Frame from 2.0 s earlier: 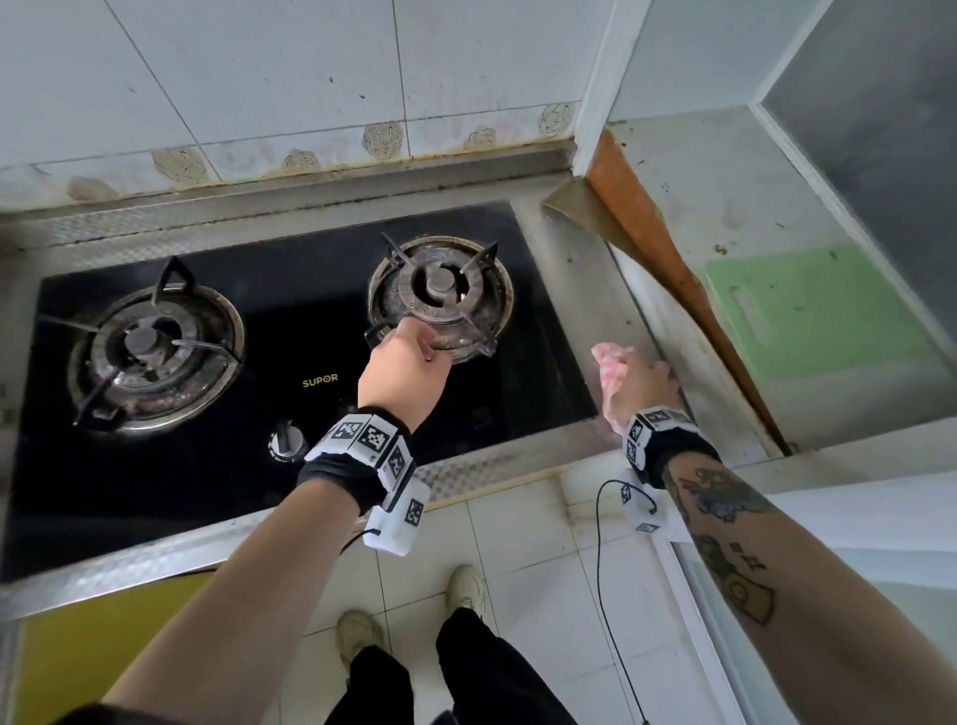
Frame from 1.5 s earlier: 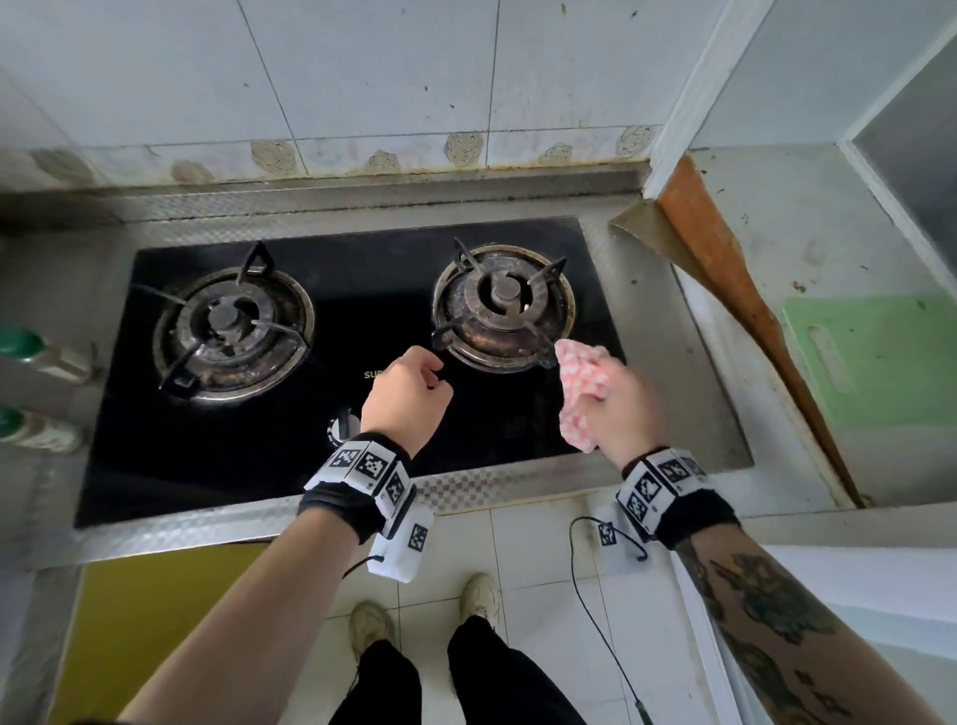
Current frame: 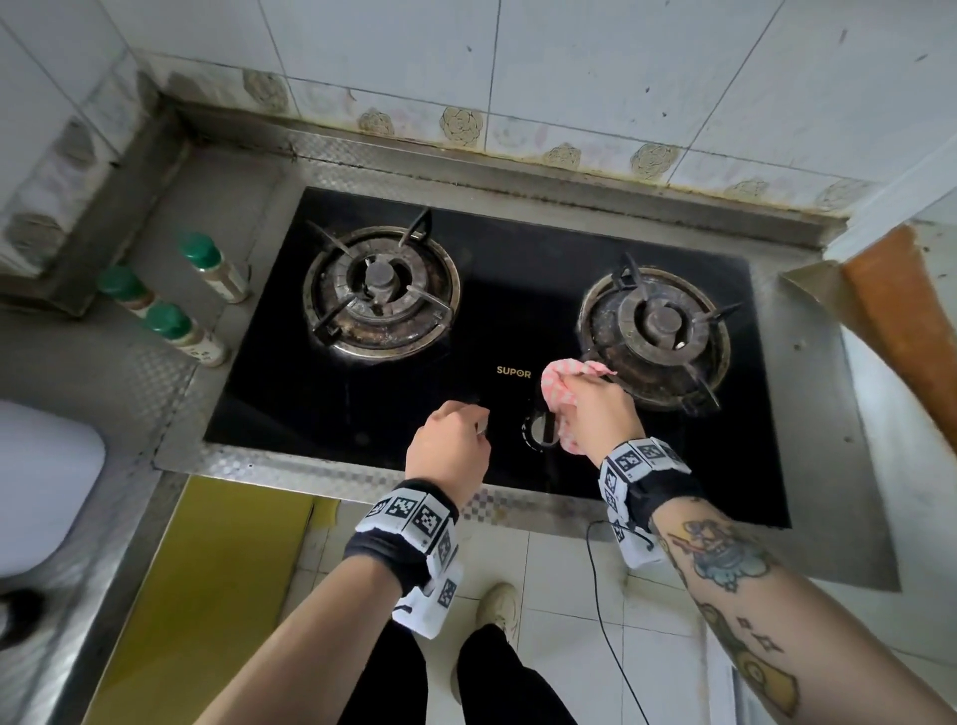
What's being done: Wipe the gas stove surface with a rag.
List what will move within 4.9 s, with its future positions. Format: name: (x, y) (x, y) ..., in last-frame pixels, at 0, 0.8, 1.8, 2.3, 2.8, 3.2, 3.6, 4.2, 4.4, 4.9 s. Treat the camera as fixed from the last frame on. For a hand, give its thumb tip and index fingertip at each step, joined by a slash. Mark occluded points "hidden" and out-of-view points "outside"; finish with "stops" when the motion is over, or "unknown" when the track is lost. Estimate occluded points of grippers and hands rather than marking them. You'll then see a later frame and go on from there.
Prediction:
pink checkered rag: (565, 392) (539, 322) (468, 369) (542, 389) (603, 436) (691, 450) (728, 431) (567, 381) (492, 352) (385, 374)
left hand: (472, 434)/(489, 420) (467, 414)/(476, 394) (458, 424)/(471, 410) (493, 431)/(501, 411) (541, 447)/(549, 427) (556, 454)/(562, 436) (544, 454)/(552, 435) (445, 443)/(455, 423) (407, 435)/(416, 413) (336, 426)/(343, 404)
right hand: (560, 415)/(555, 403) (534, 332)/(536, 324) (493, 377)/(488, 389) (573, 371)/(588, 324) (628, 449)/(616, 449) (737, 477)/(703, 470) (724, 468)/(712, 446) (578, 383)/(573, 376) (494, 350)/(491, 344) (379, 413)/(365, 392)

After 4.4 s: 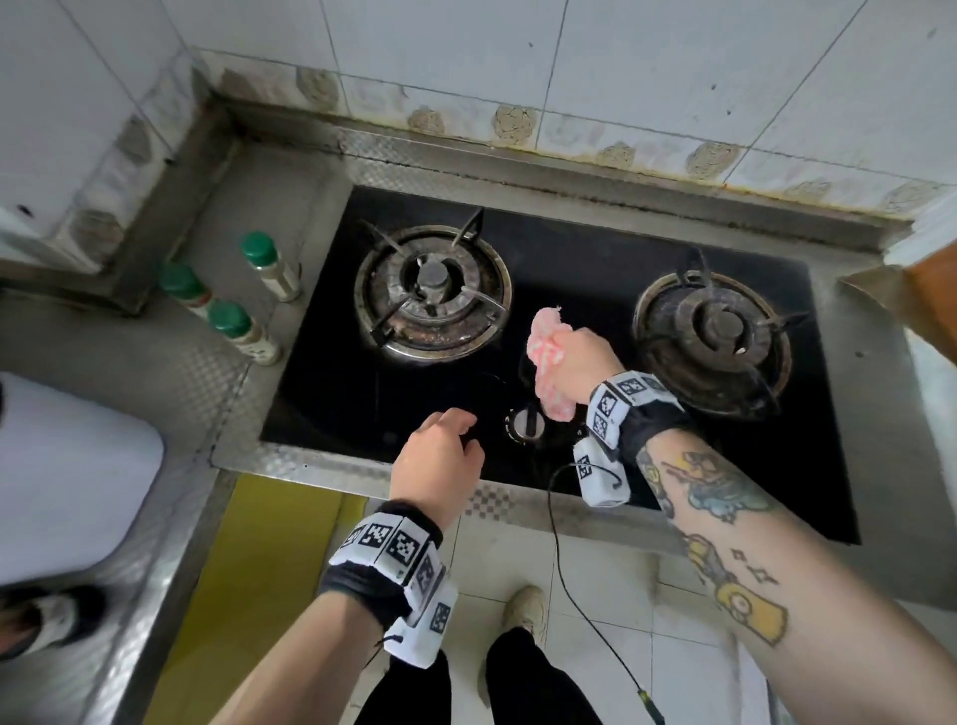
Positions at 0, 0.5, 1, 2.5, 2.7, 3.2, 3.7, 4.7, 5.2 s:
pink checkered rag: (549, 356) (439, 376) (322, 375) (416, 404) (433, 449) (584, 381) (557, 428) (822, 412) (812, 306)
left hand: (469, 440)/(475, 417) (396, 429)/(401, 406) (293, 425)/(304, 404) (380, 415)/(388, 400) (396, 413)/(402, 398) (436, 420)/(444, 400) (485, 426)/(494, 404) (565, 408)/(566, 387) (560, 382)/(561, 364)
right hand: (552, 353)/(547, 347) (433, 416)/(419, 394) (327, 395)/(315, 375) (439, 446)/(418, 427) (456, 482)/(442, 456) (560, 409)/(556, 392) (560, 475)/(548, 452) (833, 416)/(821, 393) (798, 314)/(793, 308)

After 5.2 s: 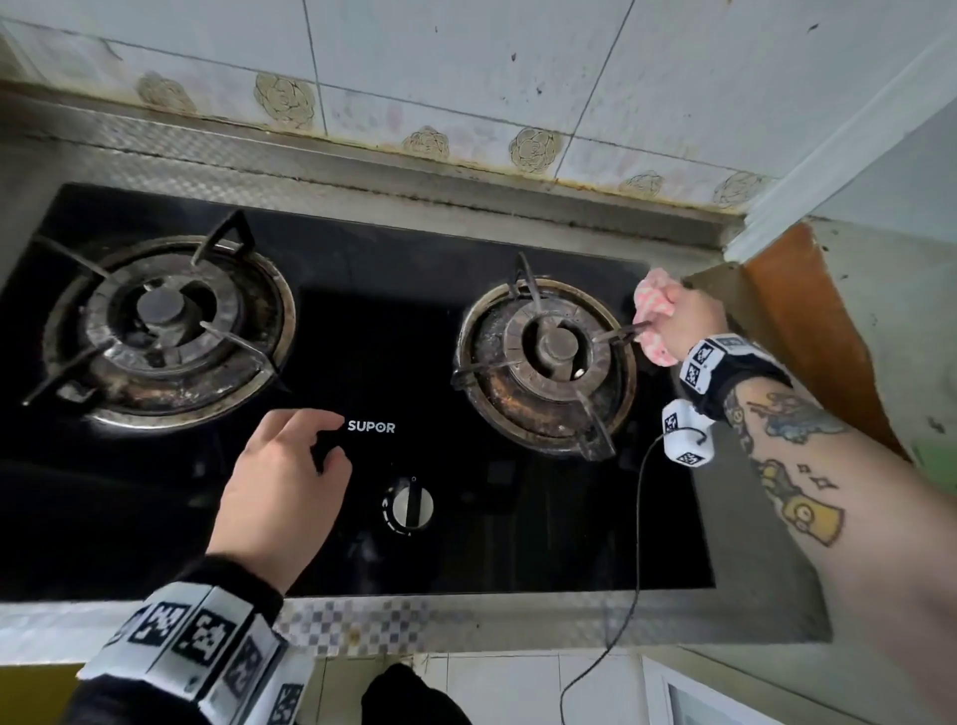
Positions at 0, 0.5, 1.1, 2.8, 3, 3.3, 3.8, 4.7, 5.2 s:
pink checkered rag: (655, 312) (619, 288) (574, 256) hidden (231, 351) (228, 422) outside outside (37, 609)
left hand: (333, 450)/(339, 422) (334, 438)/(336, 410) (292, 434)/(292, 405) (114, 453)/(129, 414) (87, 463)/(101, 425) (11, 489)/(37, 449) outside outside outside

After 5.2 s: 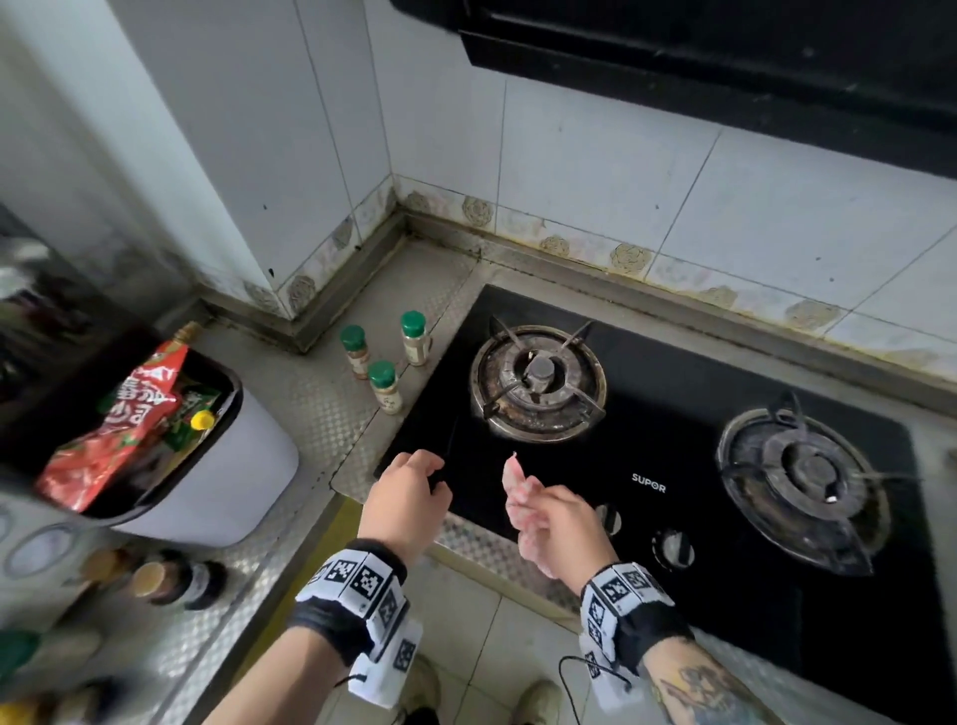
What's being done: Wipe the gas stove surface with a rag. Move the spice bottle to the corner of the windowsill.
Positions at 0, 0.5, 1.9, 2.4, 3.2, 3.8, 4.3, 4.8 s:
pink checkered rag: (525, 511) (699, 555) outside stops
green-capped pale spice bottle: (416, 338) (416, 338) (416, 338) (416, 338) (407, 342) (400, 351) (437, 368) (594, 448)
green-capped reddish spice bottle: (357, 351) (357, 351) (357, 351) (357, 351) (357, 351) (372, 352) (404, 361) (569, 430)
green-capped pale spice bottle: (386, 387) (386, 387) (386, 387) (386, 387) (390, 381) (385, 381) (395, 387) (540, 441)
left hand: (438, 480)/(441, 458) (616, 501)/(616, 476) (613, 484)/(614, 459) (394, 416)/(388, 393) (404, 390)/(386, 347) (397, 379)/(392, 360) (405, 388)/(389, 361) (572, 459)/(570, 406)
right hand: (521, 520)/(515, 502) (729, 582)/(705, 556) (788, 608)/(795, 575) (479, 476)/(479, 449) (415, 344)/(391, 317) (399, 351)/(380, 321) (427, 373)/(428, 331) (582, 454)/(593, 403)

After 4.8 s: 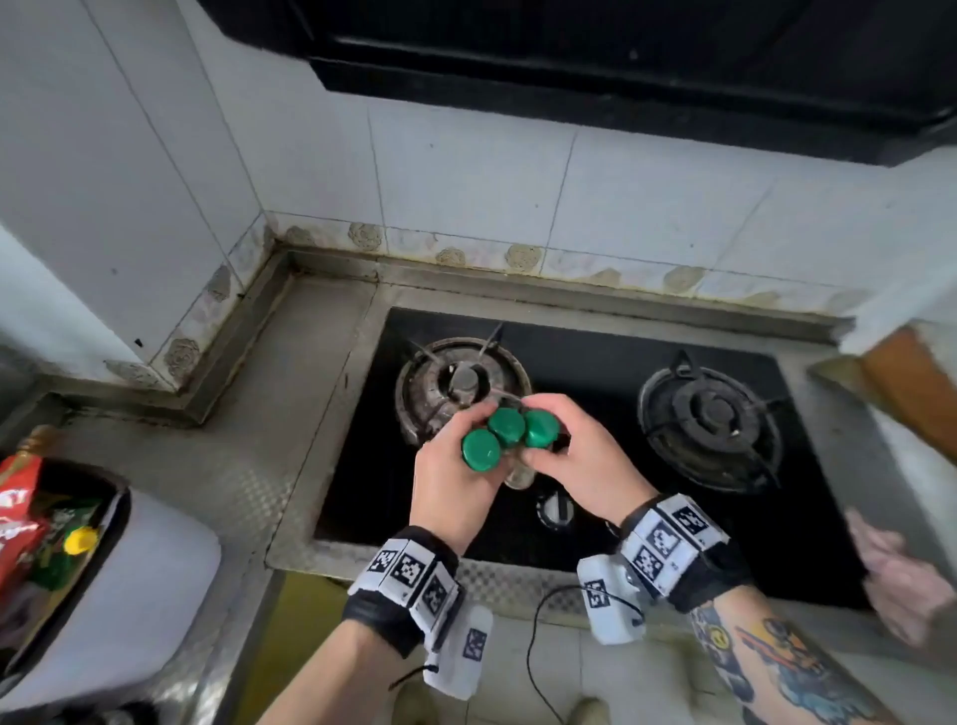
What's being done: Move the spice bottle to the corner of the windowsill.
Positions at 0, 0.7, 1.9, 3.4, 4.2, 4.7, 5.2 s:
green-capped pale spice bottle: (532, 445) outside outside outside outside outside hidden
green-capped reddish spice bottle: (505, 435) outside outside outside stops
green-capped pale spice bottle: (480, 453) (933, 410) outside outside outside stops
left hand: (514, 463)/(501, 411) outside outside outside outside outside outside
right hand: (522, 455)/(521, 403) outside outside outside outside outside outside

